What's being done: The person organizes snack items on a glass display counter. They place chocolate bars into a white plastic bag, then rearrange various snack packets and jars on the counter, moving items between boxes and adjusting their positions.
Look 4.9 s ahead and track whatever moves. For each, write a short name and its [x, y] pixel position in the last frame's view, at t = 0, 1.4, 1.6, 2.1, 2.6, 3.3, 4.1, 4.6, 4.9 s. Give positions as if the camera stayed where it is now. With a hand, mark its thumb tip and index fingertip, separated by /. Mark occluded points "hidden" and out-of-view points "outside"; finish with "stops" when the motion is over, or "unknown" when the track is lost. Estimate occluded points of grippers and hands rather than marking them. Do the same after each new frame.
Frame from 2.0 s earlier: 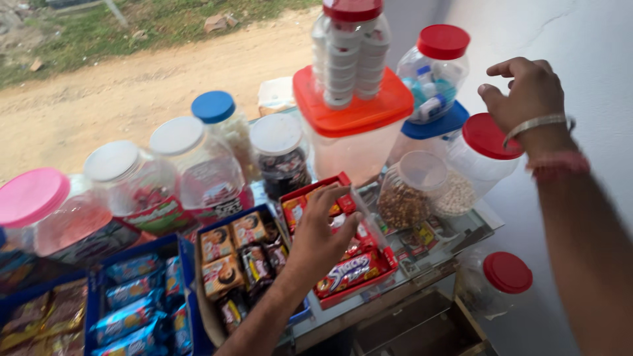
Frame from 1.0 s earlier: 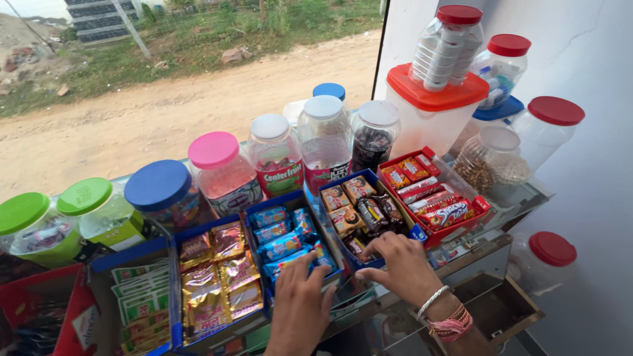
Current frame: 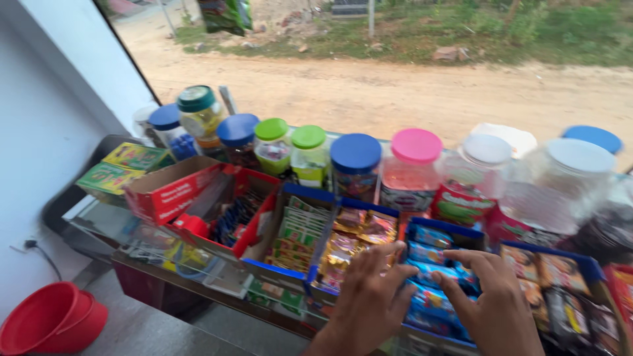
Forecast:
small clear jar with white lid: [148, 127] [156, 133] [155, 134] [157, 134] [154, 141] stops
blue-lidded jar of blue candies: [175, 132] [164, 128] [162, 128] [167, 129] stops
teal-lidded jar of yellow candies: [201, 112] [201, 112] [201, 112] [201, 112] [201, 112] [200, 115] [181, 107] [185, 111] [185, 111]
small orange-lidded jar: [212, 146] [212, 146] [212, 146] [212, 146] [212, 146] [200, 147] [168, 131] [174, 134] hidden
left hand: [412, 293]/[412, 272] [129, 126]/[138, 104] [125, 127]/[133, 103] [118, 126]/[132, 102] [166, 122]/[163, 82] [195, 146]/[199, 128] [162, 129]/[152, 107] [252, 141]/[263, 106] [273, 149]/[290, 123]
right hand: [437, 277]/[451, 255] [147, 132]/[147, 94] [142, 131]/[144, 92] [137, 134]/[144, 92] [150, 85]/[182, 53] [213, 149]/[238, 108] [211, 139]/[231, 105] [270, 144]/[301, 107] [288, 148]/[322, 121]

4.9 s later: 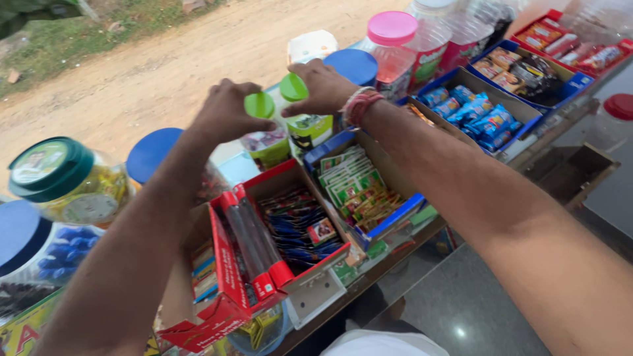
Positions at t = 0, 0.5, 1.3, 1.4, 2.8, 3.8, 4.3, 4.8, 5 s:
green-lidded jar of wrapped candies: [264, 132] [237, 136] [224, 130] [224, 130] [224, 130] hidden hidden hidden hidden
green-lidded jar with lime label: [307, 116] [281, 121] [285, 115] [285, 115] [285, 115] hidden hidden hidden hidden
wide blue-lidded jar of colorful candies: [350, 74] [350, 74] [369, 88] [367, 87] [334, 84] stops
pink-lidded clear jar: [392, 51] [392, 51] [404, 54] [405, 55] [369, 80] [364, 61] stops
white-lidded Centerfruit jar: [429, 38] [429, 38] [429, 38] [429, 38] [429, 38] [463, 41] [461, 39] [452, 46] [453, 45]
white-lidded Juzt Jelly jar: [467, 32] [467, 32] [467, 32] [467, 32] [467, 32] [467, 32] [478, 5] [488, 14] [486, 15]
left hand: [271, 130]/[258, 91] [242, 137]/[225, 99] [392, 93]/[373, 56] [392, 93]/[374, 56] [387, 56]/[390, 33] [485, 25]/outside [468, 11]/outside [455, 18]/[442, 0] [457, 24]/[441, 4]
right hand: [286, 116]/[292, 67] [260, 120]/[268, 77] [413, 72]/[421, 46] [420, 70]/[428, 44] [375, 71]/[398, 30] [520, 24]/outside [514, 13]/outside outside outside

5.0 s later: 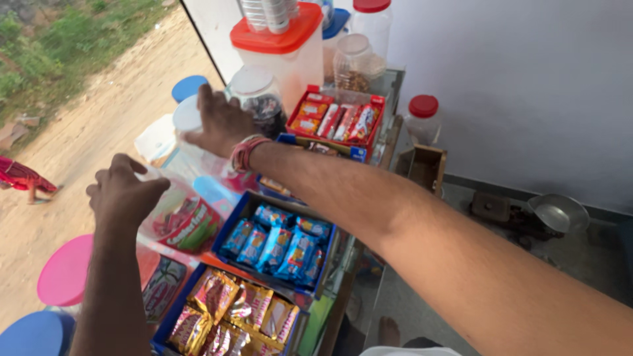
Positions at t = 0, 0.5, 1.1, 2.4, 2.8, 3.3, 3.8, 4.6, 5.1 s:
white-lidded Centerfruit jar: [173, 213] [170, 199] stops
white-lidded Juzt Jelly jar: [210, 143] [208, 161] [211, 148] [211, 148] [211, 148] [211, 148] [212, 143] [201, 148] [196, 149]
blue-lidded jar of pale snacks: [191, 91] [191, 91] [191, 91] [191, 91] [217, 123] [223, 127] [229, 130] [223, 128] [225, 125]
white-lidded jar of black candies: [259, 101] [259, 101] [275, 103] [274, 95] [264, 101] [257, 95] [263, 87] stops
left hand: [166, 187]/[136, 173] [202, 154]/[173, 109] [281, 115]/[272, 72] [271, 88]/[263, 60] [222, 96]/[193, 78] [220, 103]/[198, 83] [210, 135]/[173, 111] [205, 131]/[170, 115] [198, 129]/[160, 112]
right hand: [182, 137]/[202, 97] [195, 147]/[207, 100] [283, 106]/[282, 72] [281, 87]/[286, 58] [253, 102]/[262, 64] [251, 100]/[253, 66] [209, 117]/[176, 92] [193, 114]/[192, 90] [219, 110]/[187, 99]

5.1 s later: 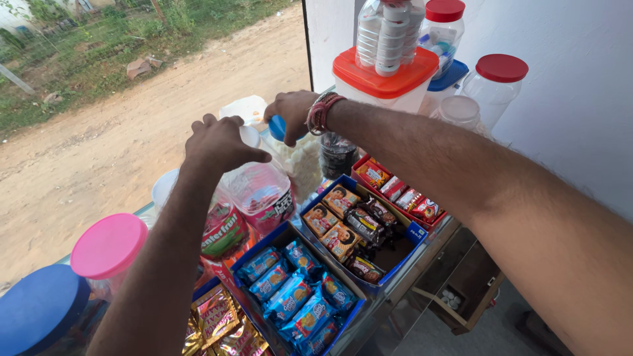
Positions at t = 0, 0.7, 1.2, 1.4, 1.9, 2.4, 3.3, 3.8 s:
white-lidded Centerfruit jar: [210, 222] [210, 222] [210, 222] [210, 222] [210, 222] [205, 213] [222, 229] [222, 229]
white-lidded Juzt Jelly jar: [257, 183] [256, 179] [293, 161] [302, 155] [301, 159] [301, 159] [306, 163] [306, 165]
blue-lidded jar of pale snacks: [295, 153] [298, 152] [275, 87] [242, 71] [231, 139] [248, 181] [265, 189] [271, 193]
left hand: [267, 162]/[240, 130] [260, 153]/[226, 121] [294, 137]/[256, 112] [307, 131]/[271, 107] [237, 142]/[233, 143] [206, 195]/[174, 168] [264, 169]/[250, 149] [271, 173]/[253, 152]
right hand: [295, 145]/[270, 121] [279, 143]/[276, 109] [253, 72]/[251, 40] [220, 48]/[216, 14] [202, 125]/[188, 93] [224, 176]/[216, 146] [282, 152]/[267, 113] [282, 152]/[268, 114]

